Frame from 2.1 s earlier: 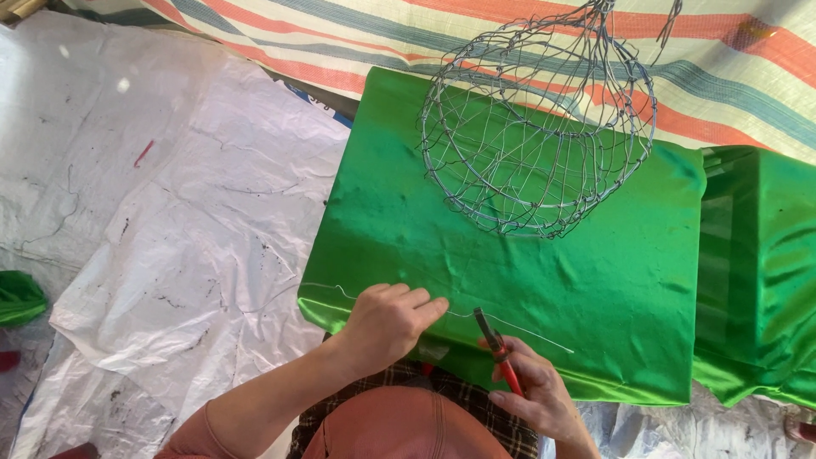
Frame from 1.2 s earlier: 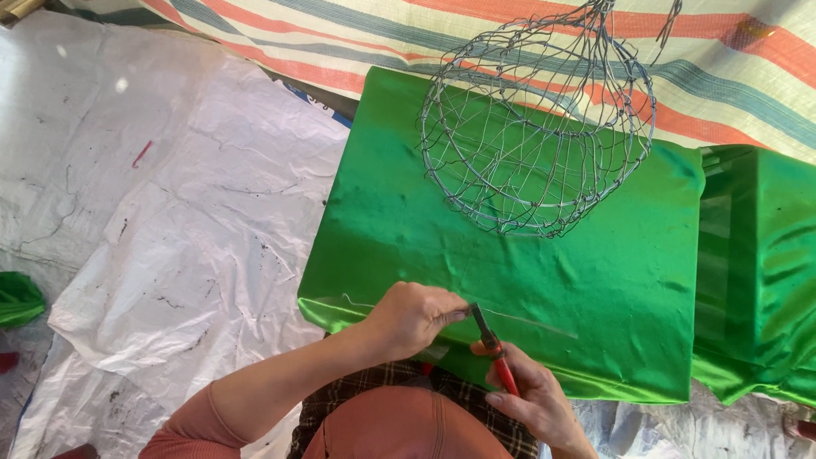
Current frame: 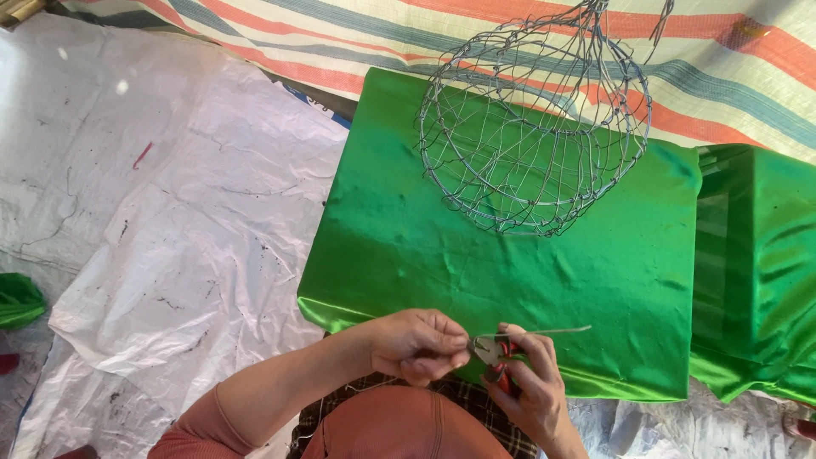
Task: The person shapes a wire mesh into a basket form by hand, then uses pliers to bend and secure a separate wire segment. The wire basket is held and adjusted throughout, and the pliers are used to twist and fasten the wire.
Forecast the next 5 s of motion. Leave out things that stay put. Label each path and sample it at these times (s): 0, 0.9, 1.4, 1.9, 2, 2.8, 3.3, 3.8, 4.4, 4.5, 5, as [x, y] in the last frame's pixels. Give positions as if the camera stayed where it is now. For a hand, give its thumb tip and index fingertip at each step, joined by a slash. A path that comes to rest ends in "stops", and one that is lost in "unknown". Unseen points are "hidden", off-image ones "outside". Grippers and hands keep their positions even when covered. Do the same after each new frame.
red-handled pliers: [500, 361] [555, 300] [558, 317] [560, 306] [563, 307] [540, 317] [536, 331] [524, 340] [524, 350] [523, 349] [520, 344]
thin bent wire segment: [453, 340] [494, 260] [493, 300] [494, 267] [494, 273] [482, 280] [477, 306] [464, 300] [462, 301] [462, 300] [453, 297]
left hand: [464, 346]/[453, 365] [511, 271]/[509, 293] [511, 300]/[505, 321] [507, 270]/[517, 262] [511, 280]/[518, 270] [503, 290]/[513, 279] [497, 309]/[504, 323] [483, 312]/[490, 312] [469, 306]/[488, 308] [469, 305]/[486, 309] [478, 304]/[480, 302]
right hand: [485, 370]/[500, 370] [543, 309]/[558, 317] [551, 313]/[568, 325] [549, 314]/[559, 317] [546, 316]/[560, 316] [530, 344]/[531, 323] [526, 354]/[526, 338] [513, 386]/[504, 353] [526, 400]/[504, 355] [522, 393]/[498, 339] [513, 367]/[501, 337]

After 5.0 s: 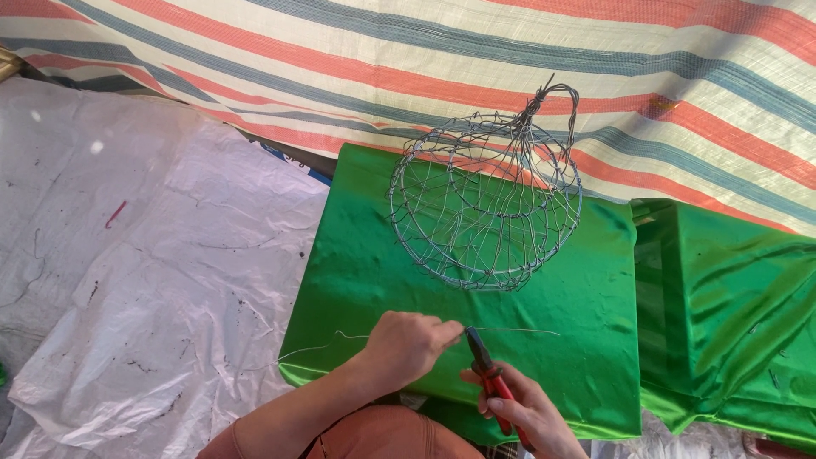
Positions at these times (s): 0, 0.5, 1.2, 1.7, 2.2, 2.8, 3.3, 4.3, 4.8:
red-handled pliers: [491, 374] [493, 373] [503, 377] [499, 400] [498, 374] [492, 378] [490, 387] [488, 388] [482, 393]
thin bent wire segment: [427, 331] [427, 334] [457, 358] [457, 400] [449, 357] [451, 352] [445, 343] [455, 341] [451, 340]
left hand: [450, 338]/[452, 336] [457, 341]/[448, 350] [482, 362]/[479, 376] [476, 409]/[468, 426] [472, 356]/[484, 338] [469, 352]/[480, 339] [464, 345]/[471, 333] [477, 345]/[487, 339] [466, 339]/[475, 335]
right hand: [485, 396]/[474, 367] [488, 397]/[486, 375] [497, 393]/[508, 334] [488, 386]/[493, 354] [485, 381]/[505, 334] [471, 388]/[500, 334] [468, 405]/[493, 377] [499, 429]/[473, 393] [488, 434]/[458, 400]

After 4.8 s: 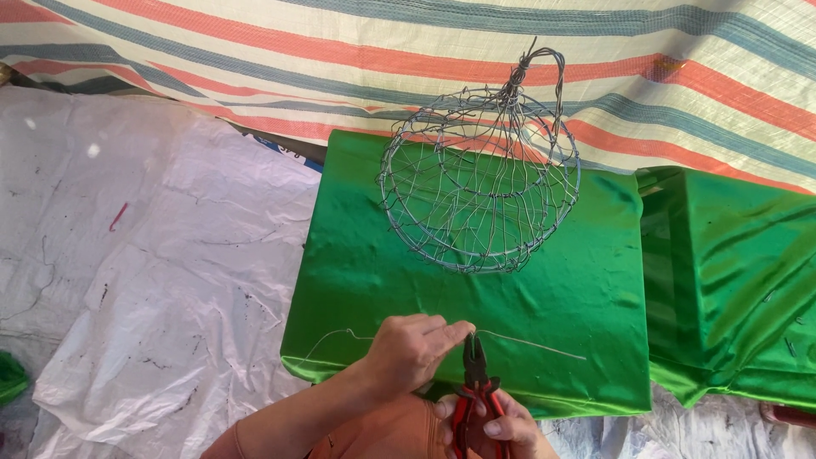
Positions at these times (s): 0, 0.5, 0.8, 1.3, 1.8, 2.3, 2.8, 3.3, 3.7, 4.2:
red-handled pliers: [478, 386] [478, 385] [478, 389] [479, 390] [473, 396] [466, 403] [473, 395] [471, 398] [474, 405] [471, 371]
thin bent wire segment: [444, 334] [444, 334] [444, 334] [437, 334] [432, 331] [418, 322] [414, 321] [416, 342] [410, 357] [401, 340]
left hand: [458, 333]/[468, 328] [454, 334]/[465, 326] [459, 340]/[469, 330] [459, 344]/[470, 335] [445, 337]/[462, 338] [435, 336]/[458, 340] [440, 331]/[453, 335] [439, 359]/[443, 358] [434, 382]/[428, 389] [434, 344]/[425, 354]
right hand: [485, 428]/[455, 395] [487, 428]/[457, 393] [492, 430]/[456, 392] [497, 435]/[457, 398] [497, 434]/[473, 414] [500, 430]/[447, 390] [493, 431]/[450, 404] [478, 432]/[445, 419] [477, 432]/[447, 406] [486, 395]/[468, 348]

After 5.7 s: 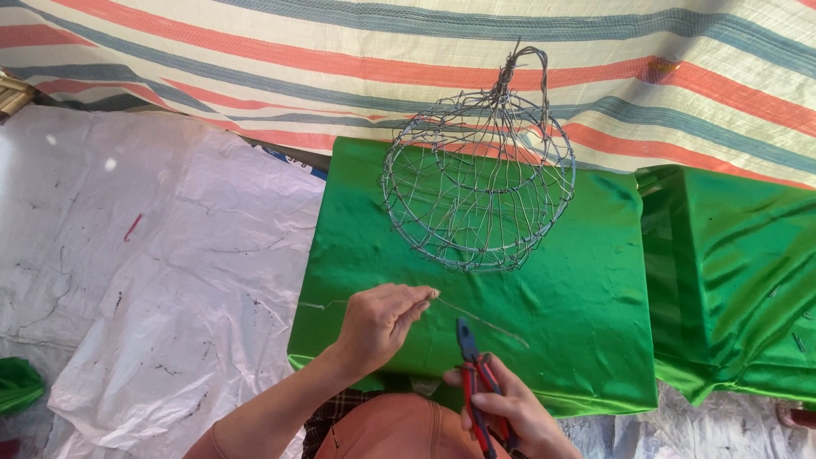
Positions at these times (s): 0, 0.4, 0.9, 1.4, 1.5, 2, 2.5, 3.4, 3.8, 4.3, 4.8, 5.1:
red-handled pliers: [473, 365] [485, 363] [467, 348] [469, 314] [469, 315] [466, 323] [469, 347] [472, 342] [470, 349] [473, 361] [470, 363] [468, 367]
thin bent wire segment: [411, 298] [408, 288] [419, 280] [427, 286] [430, 288] [427, 300] [414, 318] [432, 329] [431, 332] [433, 347] stops
left hand: [430, 304]/[435, 289] [423, 290]/[430, 270] [424, 283]/[437, 268] [437, 288]/[451, 273] [438, 292]/[454, 274] [437, 302]/[453, 284] [425, 325]/[437, 308] [448, 326]/[462, 317] [445, 331]/[453, 325] [446, 347]/[455, 344] [446, 341]/[449, 333] [449, 343]/[451, 330]
right hand: [475, 396]/[465, 364] [472, 394]/[465, 362] [458, 399]/[460, 383] [460, 337]/[464, 327] [462, 333]/[464, 322] [467, 334]/[470, 331] [472, 383]/[450, 361] [464, 368]/[462, 354] [461, 375]/[452, 356] [448, 388]/[466, 384] [456, 392]/[439, 368] [460, 392]/[438, 376]

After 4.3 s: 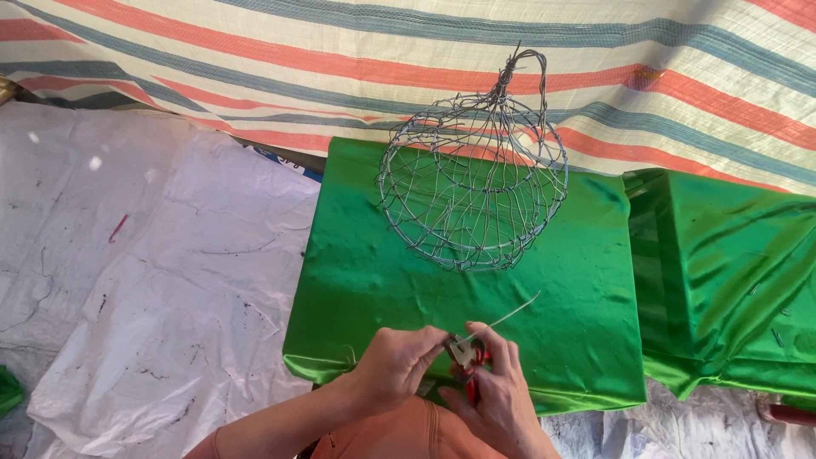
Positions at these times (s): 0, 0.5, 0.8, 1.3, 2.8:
right hand: [445, 390]/[463, 386] [453, 394]/[436, 370] [457, 394]/[435, 379] [455, 396]/[440, 383] [486, 376]/[484, 369]

